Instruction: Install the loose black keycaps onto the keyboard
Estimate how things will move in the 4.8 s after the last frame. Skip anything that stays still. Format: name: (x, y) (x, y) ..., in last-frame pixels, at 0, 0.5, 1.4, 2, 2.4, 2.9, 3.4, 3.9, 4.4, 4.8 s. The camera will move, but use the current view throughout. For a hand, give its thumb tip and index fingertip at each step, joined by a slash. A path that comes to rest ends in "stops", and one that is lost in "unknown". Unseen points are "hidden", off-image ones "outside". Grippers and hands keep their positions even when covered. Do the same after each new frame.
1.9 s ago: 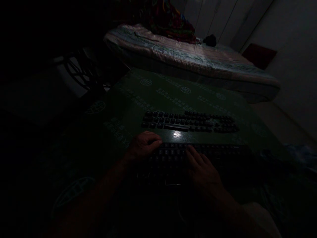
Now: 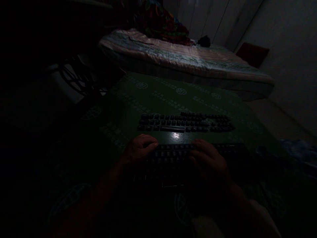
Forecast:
left hand: (157, 144)/(157, 147) (157, 144)/(157, 146) (155, 144)/(155, 146) (172, 164)/(172, 145) (174, 162)/(175, 148) (181, 162)/(180, 148) (179, 164)/(177, 147) stops
right hand: (193, 158)/(191, 154) (201, 147)/(197, 145) (198, 147)/(195, 148) (197, 147)/(195, 148) (196, 146)/(194, 149) (196, 147)/(195, 149) (195, 149)/(193, 150) stops

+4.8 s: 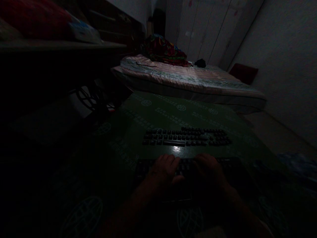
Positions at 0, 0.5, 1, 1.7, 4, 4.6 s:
right hand: (195, 161)/(194, 164) (193, 143)/(192, 144) (188, 128)/(184, 127) (184, 129)/(185, 130) unknown

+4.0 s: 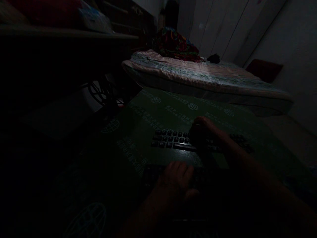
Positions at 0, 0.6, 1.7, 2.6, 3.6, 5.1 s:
small black keycap: hidden (220, 165) (201, 169) stops
left hand: (195, 193)/(193, 170) (191, 187)/(192, 169) (196, 188)/(194, 168) (195, 189)/(201, 183) stops

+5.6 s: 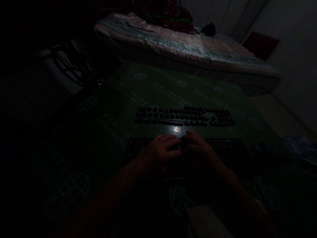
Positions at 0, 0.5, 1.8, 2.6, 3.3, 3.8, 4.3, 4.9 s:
left hand: (176, 159)/(182, 154) (176, 161)/(183, 157) (174, 158)/(182, 155) (174, 157)/(182, 153) (174, 155)/(182, 149) (174, 155)/(181, 147) (173, 156)/(181, 148) (167, 143)/(172, 134)
right hand: (184, 154)/(183, 155) (184, 153)/(182, 154) (202, 138)/(197, 137) stops

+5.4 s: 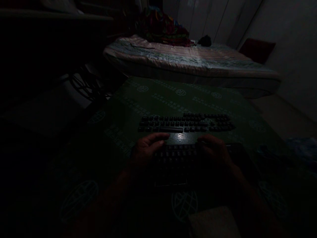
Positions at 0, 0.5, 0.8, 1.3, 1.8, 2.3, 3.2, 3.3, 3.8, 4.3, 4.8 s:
left hand: (165, 142)/(167, 136) (160, 138)/(163, 134) (165, 145)/(168, 138) (175, 164)/(182, 158) (175, 163)/(181, 157) (175, 162)/(180, 156) (176, 165)/(184, 155) stops

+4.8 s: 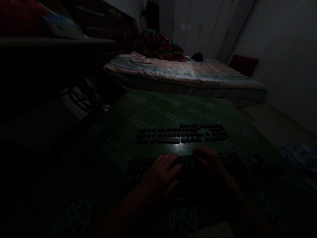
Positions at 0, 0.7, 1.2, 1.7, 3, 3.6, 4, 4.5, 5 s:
left hand: (174, 180)/(181, 168) (175, 179)/(181, 168) (174, 173)/(180, 167) (174, 173)/(180, 167) (172, 174)/(178, 168) (171, 175)/(178, 169) (171, 178)/(178, 171) stops
right hand: (197, 155)/(193, 155) (196, 155)/(192, 157) (197, 155)/(192, 156) (196, 155)/(192, 157) (193, 157)/(188, 157) (192, 158)/(188, 159) (192, 157)/(188, 159) (189, 147)/(190, 151) (191, 130)/(191, 133)

